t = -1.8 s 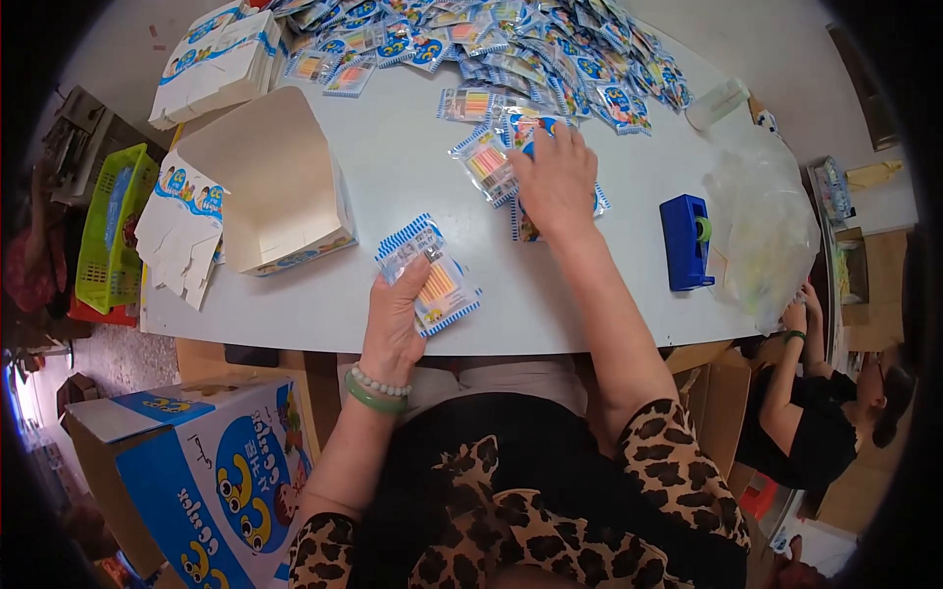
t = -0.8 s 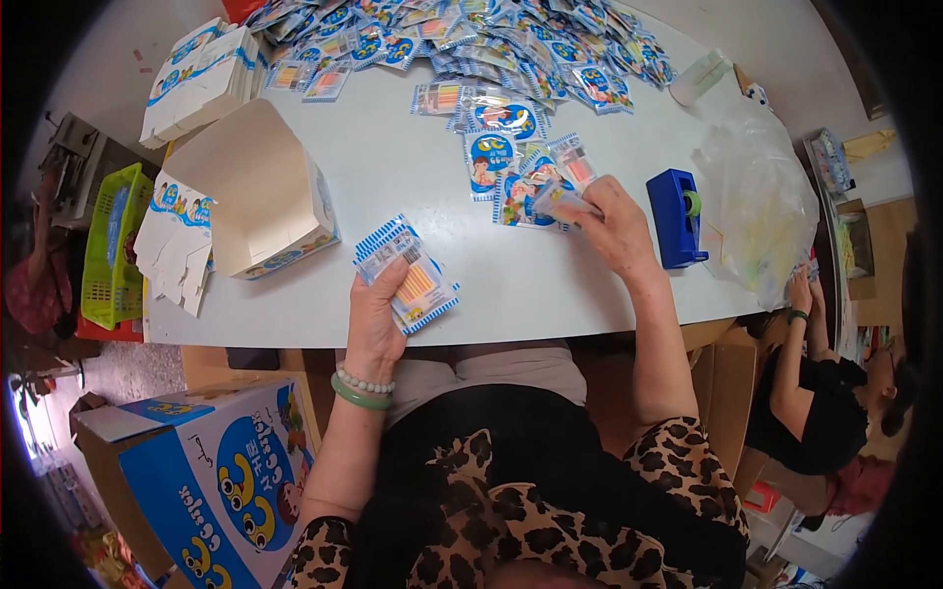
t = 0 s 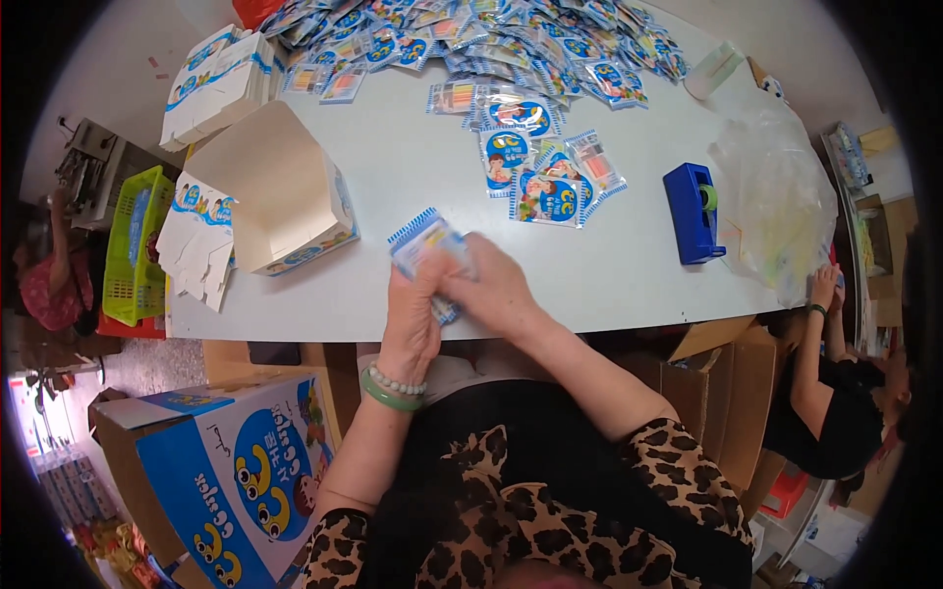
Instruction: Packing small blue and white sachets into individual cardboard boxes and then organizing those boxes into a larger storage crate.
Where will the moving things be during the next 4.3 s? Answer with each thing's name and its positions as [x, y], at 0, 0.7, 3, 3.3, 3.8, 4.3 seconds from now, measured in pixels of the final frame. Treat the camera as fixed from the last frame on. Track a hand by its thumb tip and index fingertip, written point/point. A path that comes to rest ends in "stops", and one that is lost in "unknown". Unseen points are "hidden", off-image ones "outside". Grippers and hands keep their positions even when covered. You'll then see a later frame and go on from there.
right hand: [440, 283]/[453, 262] [592, 181]/[603, 174] [451, 265]/[457, 244] [449, 247]/[451, 224] [529, 171]/[542, 164] [587, 197]/[595, 181]

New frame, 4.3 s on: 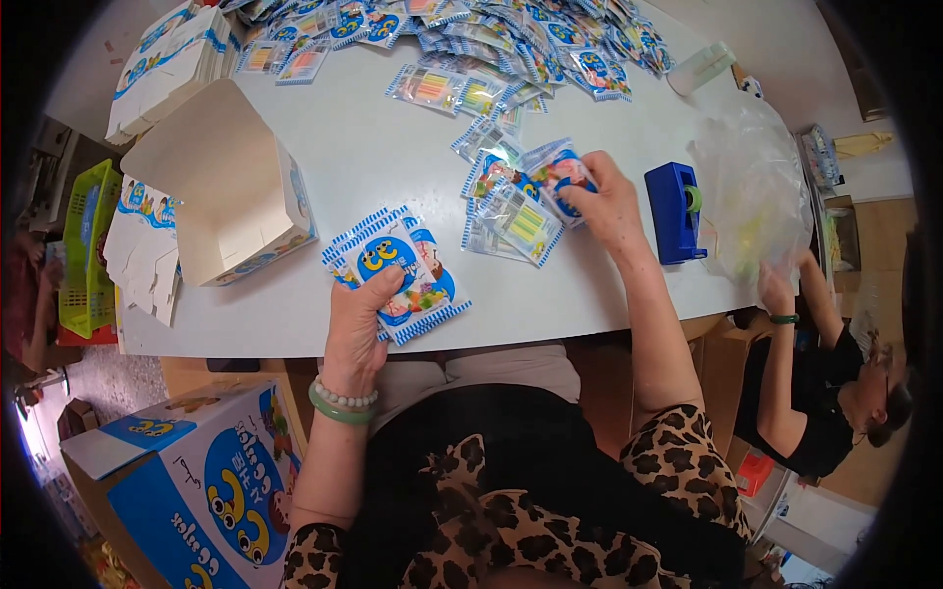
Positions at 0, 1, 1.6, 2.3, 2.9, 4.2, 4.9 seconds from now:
stack of blue and white sachets: [395, 275] [396, 282] [395, 282] [408, 269] [266, 296] [267, 209] [273, 207]
left hand: [401, 268]/[395, 240] [401, 272]/[395, 242] [408, 270]/[401, 241] [400, 246]/[404, 229] [295, 274]/[295, 243] [266, 180]/[253, 188] [267, 194]/[248, 187]
right hand: [568, 192]/[576, 175] [512, 241]/[517, 215] [518, 216]/[527, 181] [444, 277]/[438, 242] [367, 311]/[353, 206] [383, 251]/[373, 234] [386, 250]/[378, 230]

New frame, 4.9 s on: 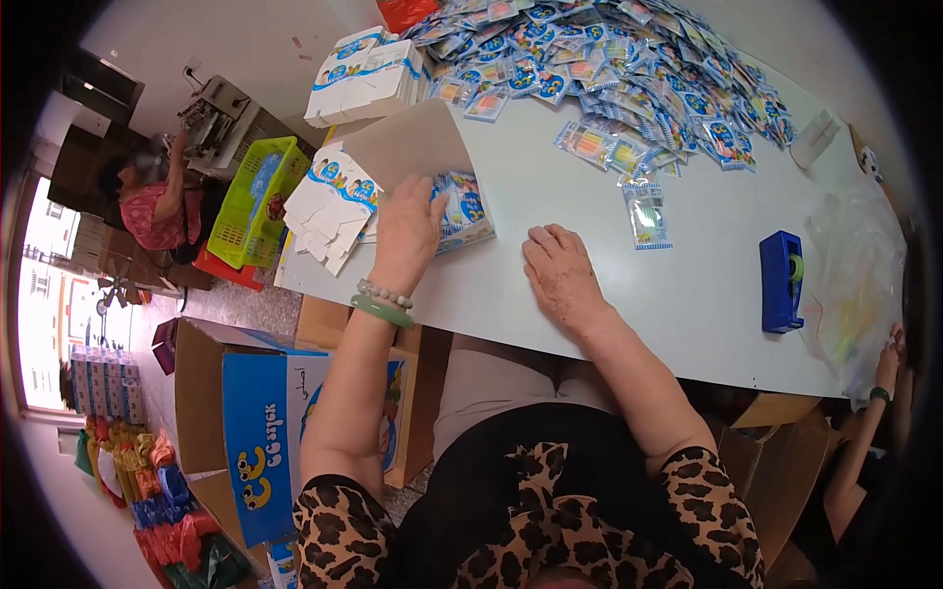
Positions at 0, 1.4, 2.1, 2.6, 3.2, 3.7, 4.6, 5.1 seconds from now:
stack of blue and white sachets: [454, 209] [428, 223] stops
stack of blue and white sachets: hidden [556, 284] [550, 304] [542, 303] [548, 288] [537, 282] stops
left hand: [449, 200]/[432, 191] [544, 306]/[539, 269] [548, 292]/[557, 274] [542, 292]/[548, 273] [538, 272]/[546, 258] [534, 257]/[545, 254] [546, 278]/[549, 258] [550, 282]/[553, 261]
right hand: [533, 269]/[530, 250] [655, 298]/[667, 276] [573, 290]/[581, 290] [582, 269]/[587, 242] [581, 265]/[583, 261] [587, 186]/[601, 180] [650, 259]/[636, 232] [645, 287]/[637, 279]

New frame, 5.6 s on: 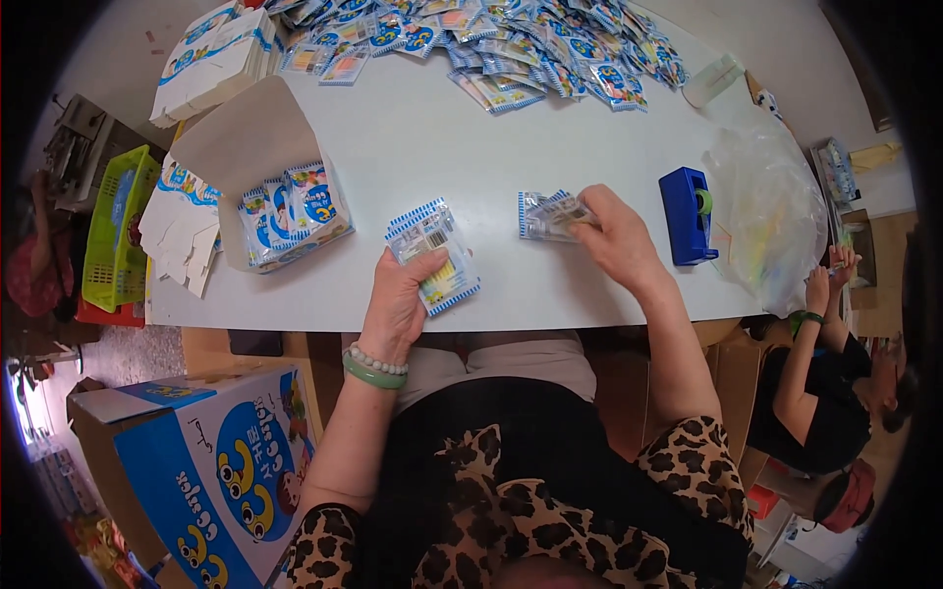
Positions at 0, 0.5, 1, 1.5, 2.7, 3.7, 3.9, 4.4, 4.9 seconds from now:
stack of blue and white sachets: [433, 258] [445, 245] [418, 243] [432, 257] [398, 270] [408, 272] [408, 261] [402, 270] [408, 270]
sachet with green candy sticks: [536, 218] [536, 218] [536, 218] [536, 218] [550, 246] [474, 173] [421, 253] hidden hidden
left hand: [443, 252]/[438, 227] [417, 220]/[446, 209] [418, 235]/[424, 214] [424, 241]/[437, 226] [390, 249]/[401, 230] [403, 256]/[403, 237] [387, 245]/[394, 224] [403, 253]/[400, 234] [412, 255]/[411, 236]
right hand: [574, 235]/[572, 218] [460, 252]/[476, 237] [437, 249]/[450, 230] [566, 74]/[556, 44] [563, 238]/[569, 227] [480, 170]/[477, 151] [431, 256]/[431, 232] [486, 146]/[495, 141] [569, 126]/[578, 118]

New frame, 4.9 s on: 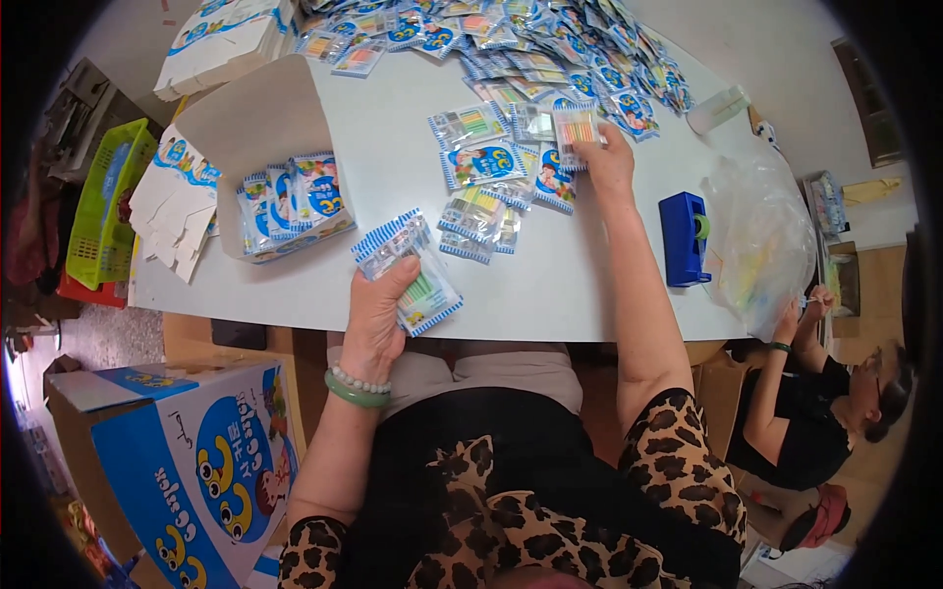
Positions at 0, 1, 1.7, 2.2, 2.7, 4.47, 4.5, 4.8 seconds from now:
small bunch of clear-backed sachets: [479, 224] [479, 224] [479, 224] [479, 224] [470, 229] [583, 248] stops
blue cartoon-printed sachet: [483, 163] [483, 163] [483, 163] [483, 163] [483, 163] [539, 121] stops
right hand: [574, 141]/[583, 134] [603, 211]/[611, 214] [585, 229]/[588, 215] [443, 261]/[451, 248] [459, 220]/[457, 191] [548, 129]/[549, 117] [548, 132]/[548, 122] [542, 133]/[543, 109]

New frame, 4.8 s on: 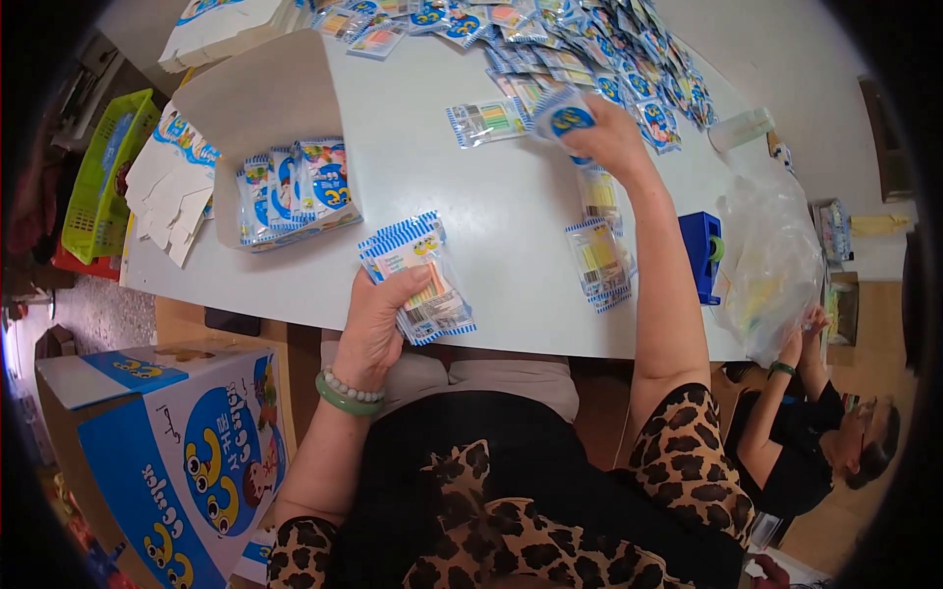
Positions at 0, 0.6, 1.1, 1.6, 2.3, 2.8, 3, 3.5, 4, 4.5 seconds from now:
stack of blue and white sachets: [417, 280] [416, 278] [414, 277] [422, 277] [425, 277] [276, 172] [295, 170] [300, 169] [304, 164] [292, 154]
blue cartoon-printed sachet: [564, 118] [556, 129] [597, 177] [595, 154] [450, 272] hidden hidden hidden hidden hidden
right hand: [568, 137]/[570, 111] [548, 138]/[553, 123] [589, 192]/[631, 179] [580, 163]/[600, 153] [423, 294]/[430, 232] [413, 175]/[411, 147] [448, 196]/[441, 186] [433, 221]/[427, 206] [421, 207]/[415, 192] [344, 194]/[323, 182]

